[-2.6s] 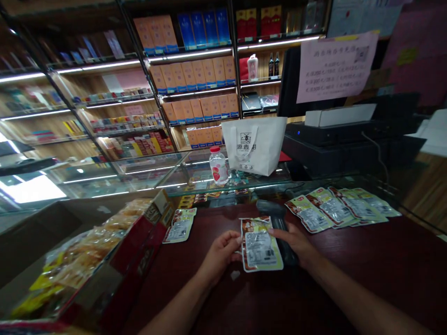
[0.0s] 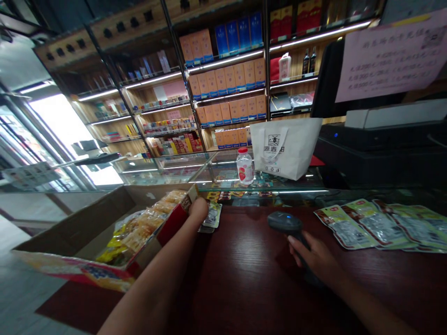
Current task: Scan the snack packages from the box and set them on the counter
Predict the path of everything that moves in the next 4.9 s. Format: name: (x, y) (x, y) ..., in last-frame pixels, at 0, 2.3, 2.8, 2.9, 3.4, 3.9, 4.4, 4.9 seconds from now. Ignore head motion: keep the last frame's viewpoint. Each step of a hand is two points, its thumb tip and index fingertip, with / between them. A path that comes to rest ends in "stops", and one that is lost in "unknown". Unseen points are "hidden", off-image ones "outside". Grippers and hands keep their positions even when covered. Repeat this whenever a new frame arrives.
dark handheld barcode scanner: (292, 234) hidden hidden (292, 215) (314, 262) (308, 236) (302, 230) (291, 232)
green and silver snack packet: (344, 227) (344, 227) (340, 227) (339, 227) (332, 228) (280, 230) (250, 207) (243, 202)

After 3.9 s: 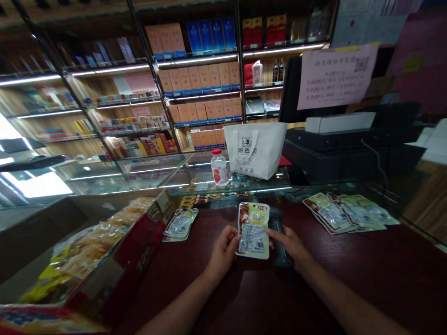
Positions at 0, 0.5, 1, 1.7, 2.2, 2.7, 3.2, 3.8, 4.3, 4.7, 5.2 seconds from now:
dark handheld barcode scanner: (278, 233) (273, 227) (263, 231) (265, 232) (267, 231) (267, 230) (269, 229) (368, 239) (376, 249) (376, 250) (307, 252)
green and silver snack packet: (253, 231) (226, 212) (220, 210) (220, 208) (191, 218) (184, 221) (178, 219) stops
green and silver snack packet: (328, 213) (328, 213) (328, 213) (328, 213) (328, 213) (328, 213) (328, 213) (328, 213) (327, 205) (318, 220) (270, 241)
left hand: (243, 235)/(239, 240) (220, 222)/(219, 224) (216, 221)/(216, 223) (215, 220)/(217, 222) (177, 223)/(179, 222) (167, 227)/(173, 225) (196, 222)/(186, 209) (306, 204)/(306, 207) (317, 204)/(318, 209) (307, 217)/(299, 221) (257, 243)/(251, 246)
right hand: (264, 228)/(266, 231) (266, 225)/(264, 230) (259, 242)/(262, 248) (261, 240)/(264, 250) (263, 231)/(260, 238) (263, 230)/(260, 236) (264, 226)/(261, 234) (367, 234)/(350, 238) (377, 242)/(353, 242) (364, 243)/(354, 243) (290, 254)/(295, 247)

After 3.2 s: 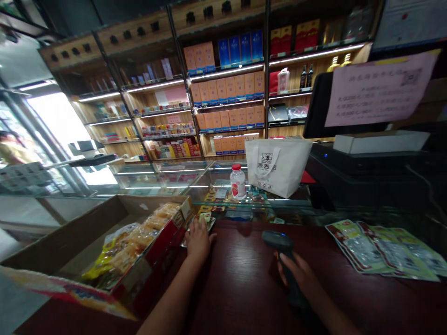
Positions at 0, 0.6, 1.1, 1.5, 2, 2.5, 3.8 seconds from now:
dark handheld barcode scanner: (284, 254) (403, 292) (414, 305) (414, 307) (323, 290) (307, 272) (271, 254)
green and silver snack packet: (356, 246) (356, 246) (355, 236) (342, 255) (283, 270) (249, 236) (240, 223)
left hand: (212, 231)/(204, 218) (327, 230)/(328, 233) (341, 232)/(341, 238) (327, 248)/(317, 250) (270, 269)/(263, 269) (243, 238)/(244, 236) (234, 227)/(235, 228)
right hand: (278, 251)/(274, 256) (402, 287)/(379, 284) (416, 298)/(384, 288) (396, 296)/(385, 291) (304, 289)/(311, 280) (287, 272)/(296, 267) (266, 263)/(267, 257)

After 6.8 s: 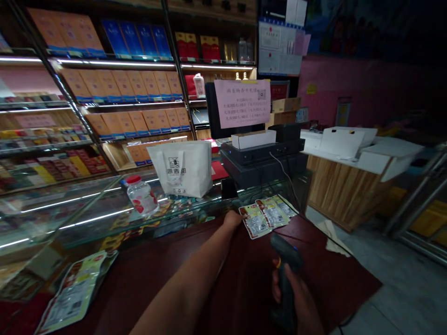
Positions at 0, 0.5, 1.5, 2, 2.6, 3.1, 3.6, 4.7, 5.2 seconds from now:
dark handheld barcode scanner: (286, 263) (275, 265) (198, 268) (207, 262) (200, 269) (200, 271) (202, 264) hidden hidden
green and silver snack packet: (254, 221) (228, 231) (163, 249) (163, 249) (165, 250) (166, 251) (137, 275) (122, 276) (122, 276)
left hand: (247, 216)/(242, 220) (218, 225)/(213, 230) (148, 252)/(147, 256) (148, 252)/(147, 257) (151, 252)/(149, 256) (150, 253)/(149, 258) (117, 272)/(119, 273) unknown
right hand: (284, 263)/(274, 265) (275, 266)/(264, 269) (192, 276)/(200, 282) (201, 272)/(204, 277) (197, 279)/(202, 286) (197, 279)/(202, 291) (200, 272)/(205, 283) unknown

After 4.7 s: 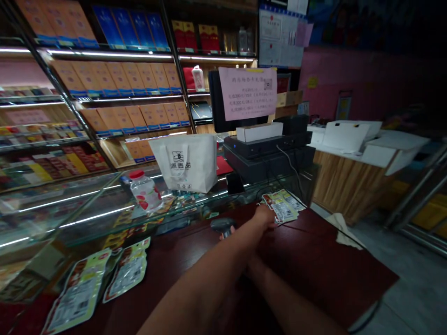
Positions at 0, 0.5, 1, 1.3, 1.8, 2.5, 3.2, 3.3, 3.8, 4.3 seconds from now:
dark handheld barcode scanner: hidden hidden hidden (231, 250) (222, 251) (211, 264) (212, 264) (212, 263) (213, 261) (215, 259)
green and silver snack packet: (281, 207) (282, 206) (227, 237) (210, 252) (175, 236) (176, 237) (177, 237) (176, 238) (161, 259) (133, 260)

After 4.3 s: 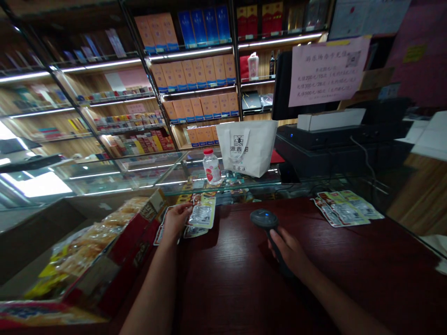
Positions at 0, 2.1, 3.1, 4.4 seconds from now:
dark handheld barcode scanner: (269, 229) (286, 243) (267, 234) (267, 231)
green and silver snack packet: (344, 208) (269, 211) (234, 209) (203, 212)
left hand: (195, 210)/(195, 207) (261, 215)/(251, 217) (227, 215)/(228, 217) (195, 212)/(195, 216)
right hand: (270, 230)/(269, 243) (278, 211)/(269, 219) (269, 233)/(267, 245) (269, 232)/(268, 246)

